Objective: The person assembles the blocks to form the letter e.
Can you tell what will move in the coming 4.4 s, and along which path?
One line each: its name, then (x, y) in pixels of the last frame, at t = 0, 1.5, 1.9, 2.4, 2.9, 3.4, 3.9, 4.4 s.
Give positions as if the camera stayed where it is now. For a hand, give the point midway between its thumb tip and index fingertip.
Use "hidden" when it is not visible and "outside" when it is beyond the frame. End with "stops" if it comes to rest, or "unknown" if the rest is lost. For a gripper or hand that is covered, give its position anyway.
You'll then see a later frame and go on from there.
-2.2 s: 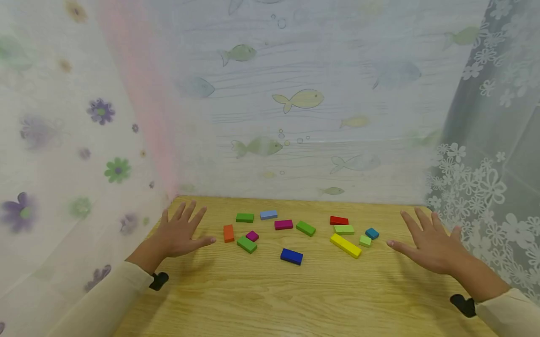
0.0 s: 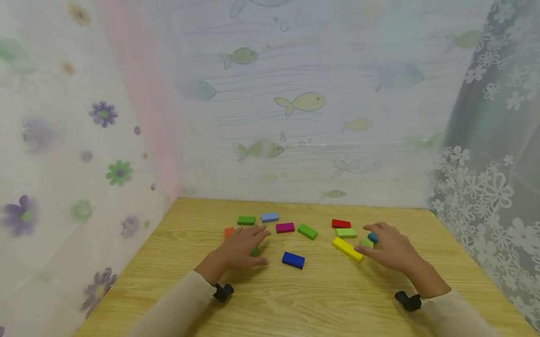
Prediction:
dark blue block: (294, 260) (294, 261) (290, 260) (284, 260) (283, 262) (283, 266) stops
long yellow block: (348, 249) (345, 249) (343, 248) (336, 251) (325, 258) (320, 266) (317, 267) (313, 270)
left hand: (267, 246) (288, 261) (284, 260) (278, 261) (277, 263) (277, 267) stops
right hand: (355, 238) (344, 251) (341, 250) (334, 252) (325, 259) (319, 267) (316, 270) (312, 272)

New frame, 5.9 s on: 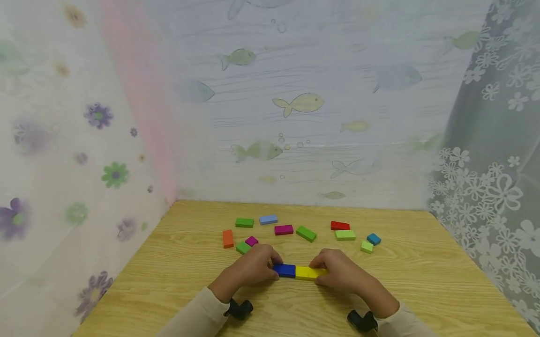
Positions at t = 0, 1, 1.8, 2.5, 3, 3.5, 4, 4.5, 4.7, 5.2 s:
right hand: (310, 275) (310, 274) (310, 274) (310, 271) (313, 262) (328, 238) (340, 231) (346, 233) stops

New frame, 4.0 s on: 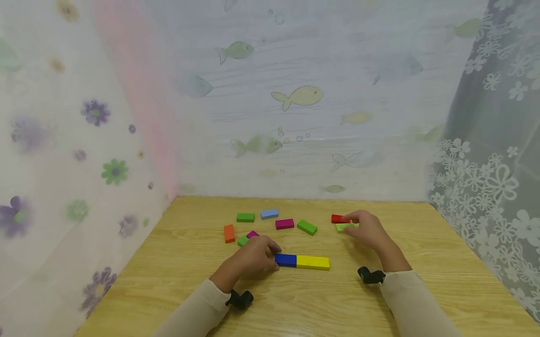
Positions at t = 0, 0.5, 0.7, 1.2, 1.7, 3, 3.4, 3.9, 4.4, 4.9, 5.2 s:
light green rectangular block: (344, 227) (344, 227) (346, 228) (346, 230) (343, 231) (336, 232) (332, 236) (330, 243) (329, 247) stops
right hand: (340, 224) (346, 226) (346, 228) (347, 230) (344, 232) (335, 234) (331, 239) (331, 248) (328, 252) stops

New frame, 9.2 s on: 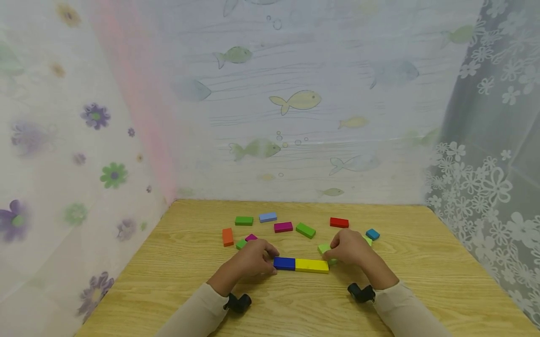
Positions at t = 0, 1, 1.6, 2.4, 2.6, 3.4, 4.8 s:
right hand: (326, 258) (312, 229) (306, 227) (303, 231) (303, 232) (303, 231) (306, 235)

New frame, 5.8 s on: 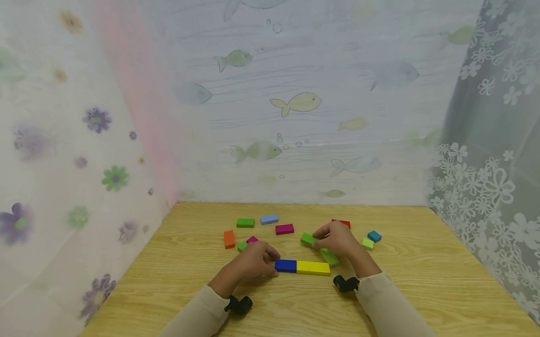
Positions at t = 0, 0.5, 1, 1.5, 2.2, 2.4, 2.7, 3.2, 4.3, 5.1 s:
right hand: (310, 242) (309, 242) (309, 242) (310, 243) (311, 243) (311, 243) (311, 242) (320, 241) (324, 248) (324, 249)

